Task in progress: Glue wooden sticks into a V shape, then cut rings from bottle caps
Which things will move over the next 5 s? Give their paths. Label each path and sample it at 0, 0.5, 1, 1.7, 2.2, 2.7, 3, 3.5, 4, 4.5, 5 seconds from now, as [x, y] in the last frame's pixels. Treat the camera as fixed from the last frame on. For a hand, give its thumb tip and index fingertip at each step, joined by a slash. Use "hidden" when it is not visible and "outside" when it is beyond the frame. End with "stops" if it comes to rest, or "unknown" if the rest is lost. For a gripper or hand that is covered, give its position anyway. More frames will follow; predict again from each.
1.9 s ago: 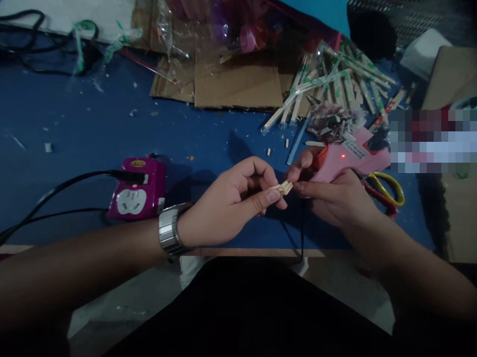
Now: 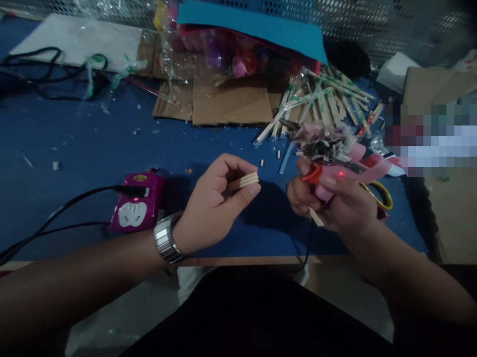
pink hot glue gun: [337, 167] [322, 181] [318, 181] [320, 179] [319, 179] [323, 182] [324, 184] stops
flat bundle of wooden sticks: [243, 182] [226, 172] [239, 177] [240, 173] [240, 176] [239, 180] stops
flat bundle of wooden sticks: [314, 214] [310, 227] [311, 229] [313, 229] [313, 229] [315, 232] stops
left hand: [262, 188]/[255, 175] [239, 172]/[245, 180] [241, 177]/[250, 177] [237, 174]/[262, 169] unknown
right hand: [321, 177]/[309, 181] [297, 207]/[295, 198] [294, 208]/[294, 202] [294, 206]/[296, 203] [294, 205]/[293, 199] [293, 214]/[290, 204] [291, 216]/[286, 206] [292, 214]/[290, 202] [291, 214]/[288, 202] [292, 216]/[285, 200] [292, 217]/[280, 200]

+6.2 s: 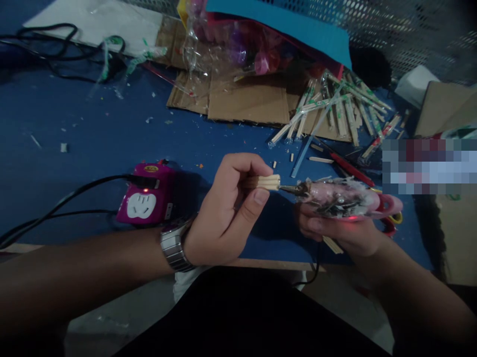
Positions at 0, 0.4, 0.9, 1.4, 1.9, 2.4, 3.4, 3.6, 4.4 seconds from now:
right hand: [305, 226]/[304, 218] [306, 226]/[302, 217] [305, 227]/[304, 218] [308, 227]/[298, 213] [310, 228]/[293, 201] [309, 228]/[298, 212] [308, 229]/[297, 210] [306, 226]/[294, 208] [308, 230]/[298, 212]

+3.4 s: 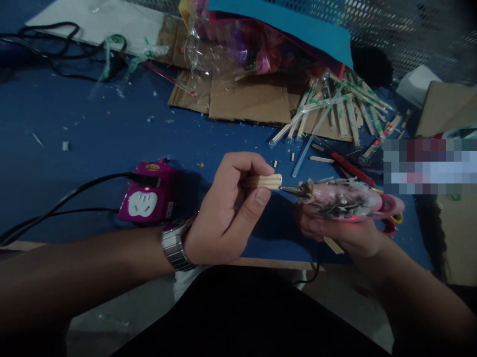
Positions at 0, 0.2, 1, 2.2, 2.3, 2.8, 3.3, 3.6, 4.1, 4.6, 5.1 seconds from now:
pink hot glue gun: [347, 200] [346, 201] [345, 200] [362, 170] [364, 169] [362, 166] [360, 169] [359, 170] stops
flat bundle of wooden sticks: [264, 181] [264, 182] [263, 183] [270, 187] [270, 187] [274, 194] [280, 202] [280, 204] [282, 206] stops
flat bundle of wooden sticks: [333, 244] [333, 244] [333, 244] [305, 206] [307, 206] [312, 206] [307, 207] stops
left hand: [268, 196]/[278, 173] [268, 194]/[279, 173] [265, 191]/[275, 177] [275, 195]/[281, 181] [275, 196]/[281, 180] [277, 204]/[283, 187] [284, 212]/[291, 198] [286, 214]/[292, 200] [286, 217]/[293, 201] [285, 218]/[294, 202] [286, 219]/[296, 205]
right hand: [308, 228]/[297, 209] [307, 226]/[294, 208] [308, 229]/[299, 211] [308, 210]/[328, 184] [310, 209]/[330, 184] [314, 203]/[329, 182] [311, 201]/[331, 182] [309, 201]/[331, 183] [307, 203]/[331, 184] stops

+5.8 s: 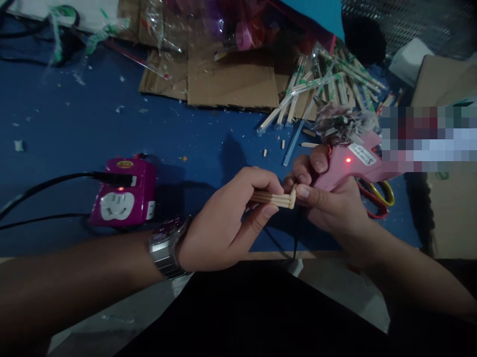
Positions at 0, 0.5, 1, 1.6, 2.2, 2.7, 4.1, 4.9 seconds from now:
pink hot glue gun: [353, 156] [356, 158] [357, 160] [359, 161] [360, 163] [361, 164] [348, 175] [348, 179]
left hand: [275, 211]/[283, 193] [277, 211]/[282, 193] [277, 211]/[282, 193] [277, 211]/[282, 192] [277, 211]/[282, 193] [276, 211]/[282, 193] [276, 217]/[285, 201] [277, 221]/[283, 200]
right hand: [293, 195]/[320, 173] [292, 193]/[321, 174] [290, 197]/[321, 175] [290, 196]/[321, 175] [290, 198]/[321, 178] [292, 195]/[322, 181] [292, 212]/[315, 192] [289, 213]/[314, 195]

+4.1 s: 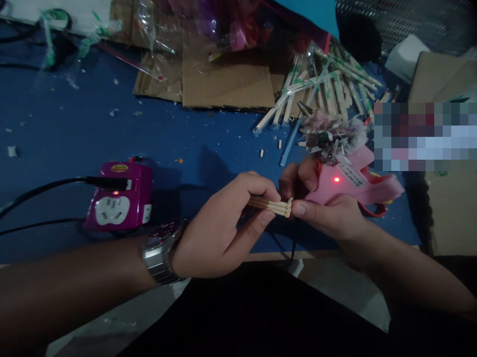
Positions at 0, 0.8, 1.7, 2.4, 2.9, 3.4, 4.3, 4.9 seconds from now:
left hand: [273, 219]/[281, 202] [274, 223]/[279, 201] [274, 209]/[275, 195] stops

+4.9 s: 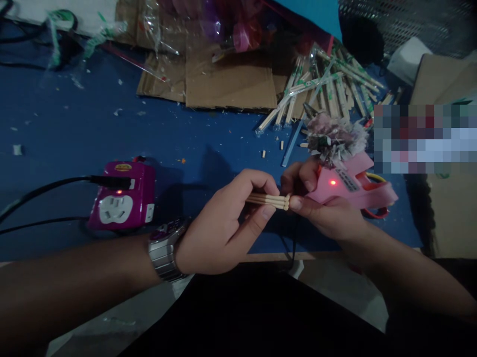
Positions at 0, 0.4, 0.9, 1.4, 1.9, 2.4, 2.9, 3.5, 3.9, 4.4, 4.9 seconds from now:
pink hot glue gun: [340, 177] [340, 177] [339, 177] [339, 177] [339, 177] [339, 174] [346, 171] [356, 189] [351, 189] [343, 188] [336, 146]
flat bundle of wooden sticks: [267, 200] [267, 200] [267, 201] [266, 200] [266, 199] [267, 199] [269, 195] [269, 178] [274, 178] [268, 172] [253, 151]
flat bundle of wooden sticks: [288, 201] [288, 201] [288, 202] [287, 202] [287, 201] [288, 201] [289, 202] [292, 198] [290, 196] [285, 195] [276, 174]
left hand: [275, 211]/[279, 197] [275, 211]/[278, 197] [275, 210]/[279, 197] [275, 210]/[279, 196] [275, 209]/[278, 195] [275, 210]/[279, 196] [277, 220]/[285, 179] [280, 214]/[275, 143] [274, 211]/[272, 144] [275, 203]/[273, 159] [267, 180]/[259, 149]
right hand: [285, 208]/[308, 194] [285, 208]/[307, 193] [285, 208]/[308, 192] [284, 207]/[309, 193] [285, 205]/[307, 194] [287, 205]/[308, 191] [293, 205]/[313, 188] [280, 206]/[316, 201] [279, 204]/[311, 199] [276, 210]/[308, 200] [296, 167]/[300, 153]

